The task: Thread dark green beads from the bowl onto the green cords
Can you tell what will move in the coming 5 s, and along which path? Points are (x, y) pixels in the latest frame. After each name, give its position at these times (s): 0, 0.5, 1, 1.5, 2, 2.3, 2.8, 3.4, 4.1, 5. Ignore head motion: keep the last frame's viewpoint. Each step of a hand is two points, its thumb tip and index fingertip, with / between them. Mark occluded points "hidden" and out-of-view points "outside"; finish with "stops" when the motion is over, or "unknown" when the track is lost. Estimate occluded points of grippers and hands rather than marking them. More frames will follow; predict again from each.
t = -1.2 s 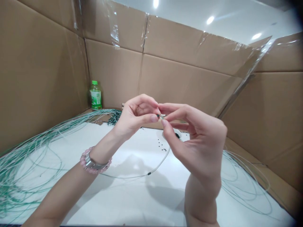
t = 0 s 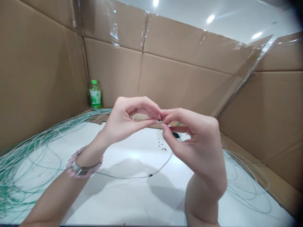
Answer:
green cord with beads: (151, 175) (148, 172) (147, 170) stops
left hand: (162, 126)/(163, 115) (161, 119)/(160, 107) (160, 116)/(156, 105) (160, 115)/(159, 110) (159, 117)/(159, 109) (161, 117)/(160, 110) (161, 117)/(160, 110) (160, 119)/(160, 111) (161, 117)/(156, 106) (161, 118)/(156, 105)
right hand: (167, 126)/(161, 131) (165, 119)/(162, 121) (168, 118)/(164, 120) (168, 117)/(162, 121) (169, 119)/(165, 121) (168, 119)/(163, 122) (168, 119)/(163, 121) (168, 119)/(163, 123) (175, 116)/(172, 98) (173, 116)/(175, 92)

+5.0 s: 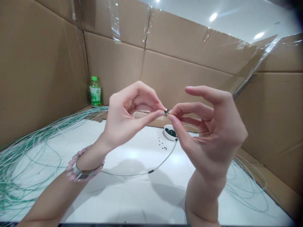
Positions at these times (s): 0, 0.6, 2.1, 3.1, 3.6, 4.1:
green cord with beads: (151, 172) (150, 172) (151, 163) (168, 171) (163, 170) (159, 170)
left hand: (166, 117)/(161, 104) (167, 115)/(161, 103) (166, 115)/(158, 109) unknown
right hand: (180, 115)/(184, 90) (175, 117)/(180, 92) (170, 124)/(169, 115) (181, 117)/(180, 121) (175, 118)/(174, 122) (179, 112)/(178, 115)

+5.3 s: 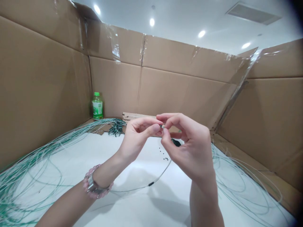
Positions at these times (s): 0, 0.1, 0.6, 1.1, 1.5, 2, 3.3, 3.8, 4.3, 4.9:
green cord with beads: (151, 183) (151, 184) (150, 181) (150, 172) (151, 170) (150, 169) (146, 164) (145, 169) (146, 173) (146, 172)
left hand: (162, 125)/(161, 124) (162, 126)/(162, 125) (161, 126)/(162, 125) (158, 122)/(159, 122) (158, 122)/(158, 122) (157, 122)/(158, 121) (154, 120)/(157, 121) (154, 119)/(156, 122) (152, 121)/(153, 122) (152, 122)/(154, 123)
right hand: (164, 132)/(164, 133) (165, 132)/(164, 133) (164, 132)/(162, 131) (161, 128)/(160, 127) (161, 127)/(160, 127) (160, 128)/(160, 127) (160, 124)/(156, 124) (159, 125)/(157, 123) (161, 125)/(156, 125) (162, 125)/(156, 126)

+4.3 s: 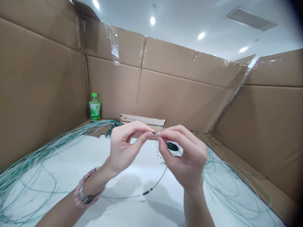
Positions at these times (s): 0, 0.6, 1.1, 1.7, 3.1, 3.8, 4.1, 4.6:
green cord with beads: (146, 192) (146, 191) (146, 186) (146, 187) (145, 206) (140, 195) (143, 210) outside
left hand: (152, 133)/(154, 135) (152, 134)/(154, 135) (153, 133)/(157, 135) (154, 132)/(153, 134) (160, 162)/(161, 166) (138, 152)/(137, 152) (143, 158)/(142, 157) (144, 167)/(143, 163)
right hand: (161, 138)/(157, 139) (162, 138)/(157, 140) (161, 137)/(157, 136) (158, 136)/(153, 134) (190, 126)/(188, 128) (158, 138)/(159, 140) (154, 157)/(154, 158) (146, 167)/(148, 171)

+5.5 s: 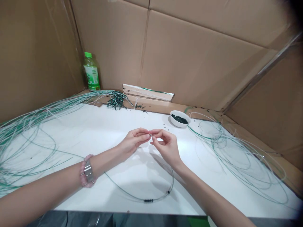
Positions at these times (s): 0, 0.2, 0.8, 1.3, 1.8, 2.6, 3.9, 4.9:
green cord with beads: (149, 201) (148, 200) (148, 201) (148, 200) (148, 201) (149, 192) (150, 173) (146, 196)
left hand: (151, 136)/(149, 134) (151, 136)/(149, 134) (151, 138)/(149, 136) (150, 136)/(142, 133) (150, 137)/(143, 135) (147, 133)/(139, 130) (166, 124)/(165, 127) (156, 132)/(155, 132)
right hand: (152, 137)/(154, 141) (152, 137)/(154, 141) (152, 138)/(151, 141) (153, 138)/(152, 140) (154, 139)/(151, 140) (160, 144)/(159, 145) (178, 119)/(176, 121) (157, 133)/(157, 137)

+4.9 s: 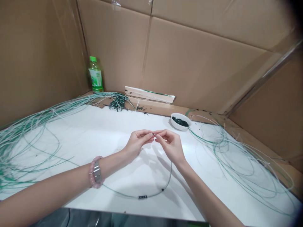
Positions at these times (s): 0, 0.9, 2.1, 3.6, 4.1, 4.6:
green cord with beads: (143, 197) (142, 197) (141, 198) (142, 197) (142, 180) (147, 169)
left hand: (155, 134)/(154, 134) (155, 137)/(155, 137) (152, 137)/(153, 139) (150, 134)/(149, 137) (163, 125)/(163, 126) (165, 130)/(165, 129)
right hand: (156, 135)/(156, 139) (155, 137)/(157, 141) (158, 138)/(155, 141) (159, 143)/(158, 144) (169, 127)/(168, 128) (177, 120)/(176, 122)

